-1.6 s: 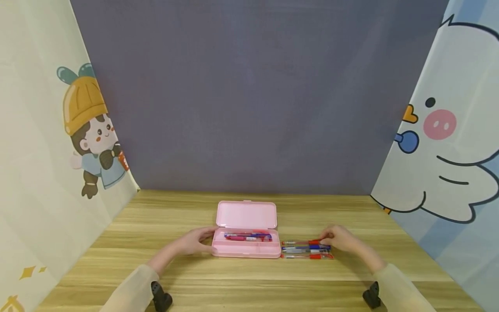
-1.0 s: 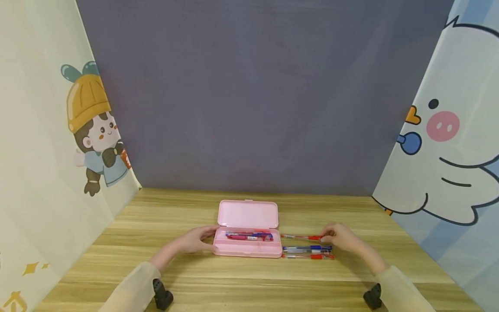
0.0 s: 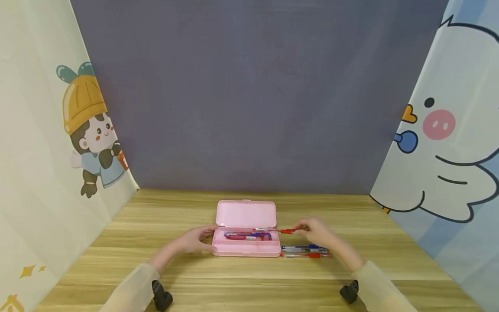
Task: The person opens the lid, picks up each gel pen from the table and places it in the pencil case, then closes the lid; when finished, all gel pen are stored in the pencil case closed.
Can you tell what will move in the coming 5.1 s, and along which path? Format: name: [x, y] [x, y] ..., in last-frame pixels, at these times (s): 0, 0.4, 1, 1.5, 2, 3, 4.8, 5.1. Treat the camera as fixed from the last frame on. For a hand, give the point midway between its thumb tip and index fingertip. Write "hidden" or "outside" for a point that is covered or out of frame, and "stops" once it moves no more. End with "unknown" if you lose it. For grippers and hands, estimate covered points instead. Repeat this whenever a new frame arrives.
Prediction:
red gel pen: [276, 231] [262, 232] [249, 236] stops
right hand: [295, 233] [281, 235] [268, 237] [267, 240] [268, 241] [273, 233] [321, 243] [321, 245]

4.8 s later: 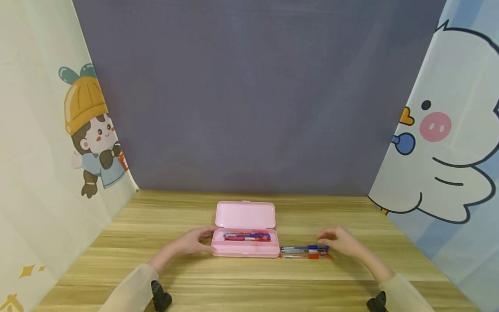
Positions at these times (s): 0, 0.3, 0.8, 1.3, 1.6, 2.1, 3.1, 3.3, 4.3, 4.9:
blue gel pen: [305, 247] [304, 246] [305, 240] [302, 239] [301, 232] [289, 226] [260, 224] [254, 227] [247, 232] [246, 234]
right hand: [320, 243] [320, 246] [322, 249] [321, 243] [320, 236] [308, 228] [279, 225] [272, 226] [264, 234] [265, 234]

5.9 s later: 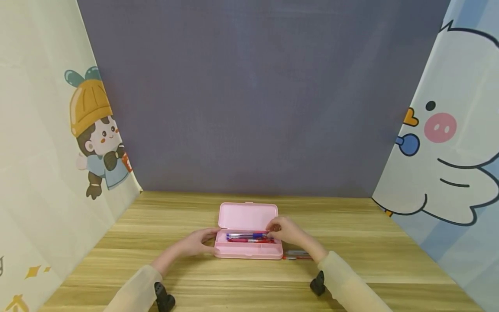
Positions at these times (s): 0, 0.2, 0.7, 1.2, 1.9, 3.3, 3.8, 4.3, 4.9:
gray gel pen: [297, 252] [297, 252] [297, 252] [297, 252] [307, 252] [307, 248] [305, 236] [292, 226] [271, 225]
right hand: [269, 235] [273, 231] [290, 229] [308, 234] [319, 252] [321, 251] [320, 239] [307, 228] [286, 227]

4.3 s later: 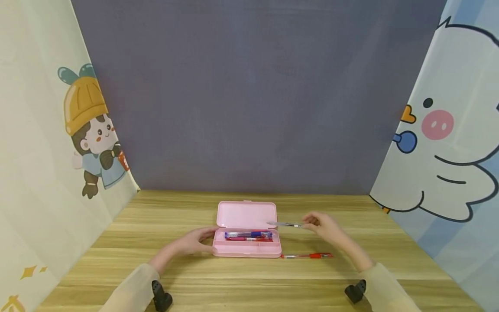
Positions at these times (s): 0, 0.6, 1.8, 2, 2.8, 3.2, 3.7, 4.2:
gray gel pen: [290, 224] [269, 224] [247, 234] stops
right hand: [306, 226] [284, 225] [262, 235] [262, 236] [264, 234] [265, 234] [272, 229] [289, 229]

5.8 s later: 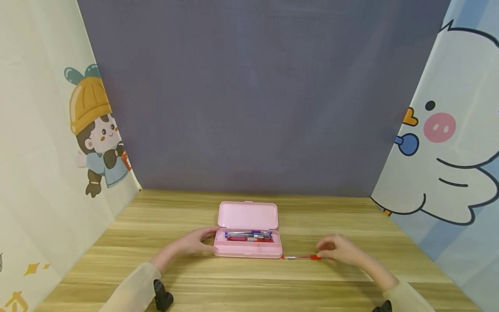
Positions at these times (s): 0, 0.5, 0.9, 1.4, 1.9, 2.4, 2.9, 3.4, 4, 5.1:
red gel pen: [307, 257] [308, 255] [308, 250] [300, 236] [291, 227] [269, 228] [252, 232] [249, 237] stops
right hand: [320, 256] [324, 260] [327, 256] [318, 239] [309, 230] [287, 228] [268, 232] [264, 238] [266, 240] [274, 210]

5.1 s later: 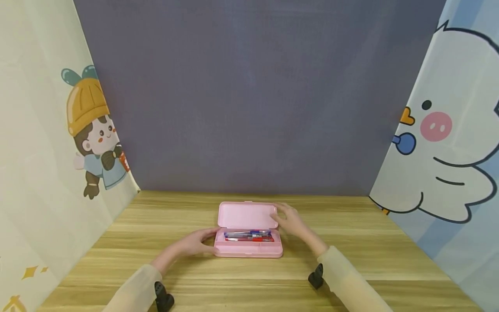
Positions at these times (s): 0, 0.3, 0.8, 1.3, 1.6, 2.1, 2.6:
pink plastic pencil case: [249, 234] [248, 234] [249, 232] [248, 238] [248, 240] [248, 241] [257, 240]
left hand: [221, 241] [221, 241] [220, 238] [218, 236] [221, 240] [222, 237] [232, 236]
right hand: [273, 210] [276, 208] [279, 206] [282, 216] [276, 238] [274, 239] [282, 238]

